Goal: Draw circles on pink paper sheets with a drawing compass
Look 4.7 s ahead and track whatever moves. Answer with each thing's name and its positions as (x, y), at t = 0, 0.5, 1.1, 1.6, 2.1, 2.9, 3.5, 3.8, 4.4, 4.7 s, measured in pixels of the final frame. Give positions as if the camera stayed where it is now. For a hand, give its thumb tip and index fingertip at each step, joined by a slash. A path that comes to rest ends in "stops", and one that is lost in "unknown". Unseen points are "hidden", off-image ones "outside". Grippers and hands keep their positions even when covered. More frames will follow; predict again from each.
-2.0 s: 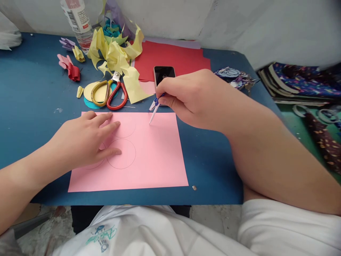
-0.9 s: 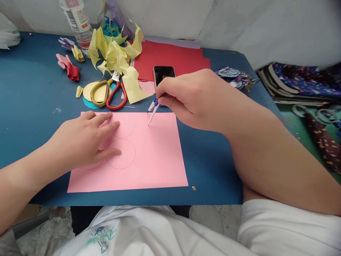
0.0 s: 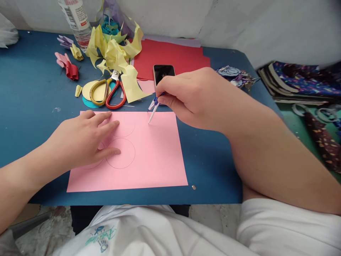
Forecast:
blue and white drawing compass: (155, 105) (147, 112) (146, 112) (145, 114) (150, 112) (146, 114) (146, 114) (146, 114) (145, 116) (151, 106)
right hand: (163, 96)/(159, 105) (158, 102)/(148, 113) (158, 101)/(148, 114) (154, 103)/(144, 115) (165, 99)/(153, 113) (162, 99)/(149, 113) (162, 99)/(150, 114) (163, 100)/(150, 113) (157, 103)/(147, 115) (160, 96)/(157, 108)

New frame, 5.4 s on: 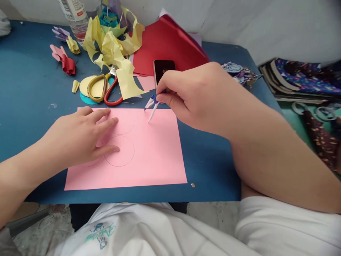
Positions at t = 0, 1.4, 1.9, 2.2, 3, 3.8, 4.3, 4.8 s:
blue and white drawing compass: (153, 103) (155, 102) (147, 108) (144, 111) (144, 108) (144, 109) (144, 112) (144, 115)
right hand: (167, 94)/(162, 102) (168, 95)/(163, 100) (161, 98)/(153, 113) (152, 101)/(143, 113) (156, 99)/(144, 106) (155, 98)/(143, 107) (153, 100)/(146, 111) (154, 100)/(145, 113)

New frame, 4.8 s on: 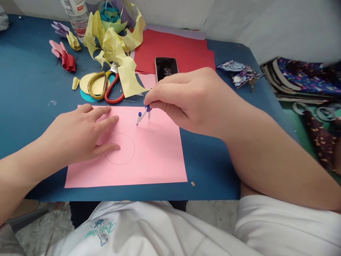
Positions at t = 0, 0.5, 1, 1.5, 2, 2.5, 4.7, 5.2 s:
blue and white drawing compass: (145, 113) (154, 99) (164, 111) (156, 106) (149, 101) (157, 105) hidden (153, 98)
right hand: (156, 97)/(146, 110) (164, 85)/(157, 96) (181, 104)/(182, 113) (148, 117)/(149, 124) (154, 82)/(158, 101) (163, 84)/(167, 100) unknown

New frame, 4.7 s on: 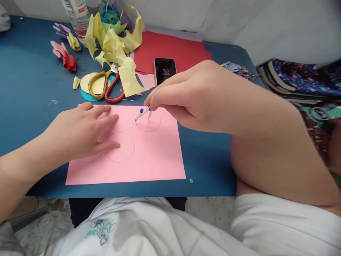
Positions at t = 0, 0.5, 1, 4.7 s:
blue and white drawing compass: hidden (152, 97) (165, 115) (158, 102)

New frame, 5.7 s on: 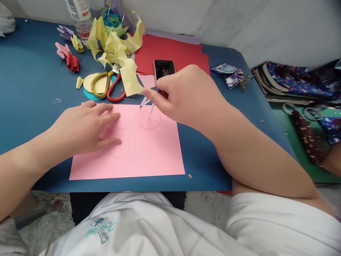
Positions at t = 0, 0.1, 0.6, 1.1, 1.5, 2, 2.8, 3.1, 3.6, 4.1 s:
blue and white drawing compass: (149, 102) (149, 100) (165, 107) (168, 129) (165, 129) (164, 129) (162, 128) (153, 134) (150, 142) (158, 133)
right hand: (142, 90)/(158, 103) (147, 93)/(158, 101) (166, 103)/(189, 116) (164, 126)/(182, 140) (162, 126)/(179, 138) (161, 127)/(176, 138) (162, 126)/(172, 135) (152, 138)/(152, 138) (148, 148)/(147, 147) (156, 133)/(164, 143)

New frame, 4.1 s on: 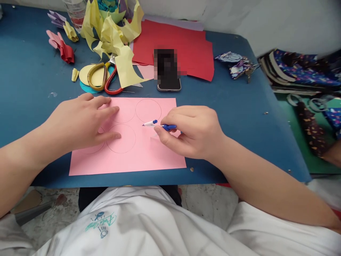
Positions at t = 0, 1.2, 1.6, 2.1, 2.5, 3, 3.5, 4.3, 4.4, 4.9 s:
blue and white drawing compass: (159, 126) (163, 120) (162, 121) (162, 121) (161, 121) (150, 132) (149, 133) (149, 133) (149, 133) (155, 124)
right hand: (156, 126)/(165, 136) (161, 116)/(177, 132) (158, 117)/(176, 131) (156, 118)/(176, 131) (156, 119)/(172, 132) (147, 142)/(144, 137) (146, 140)/(141, 139) (147, 136)/(137, 134) (149, 135)/(138, 134) (162, 123)/(154, 124)

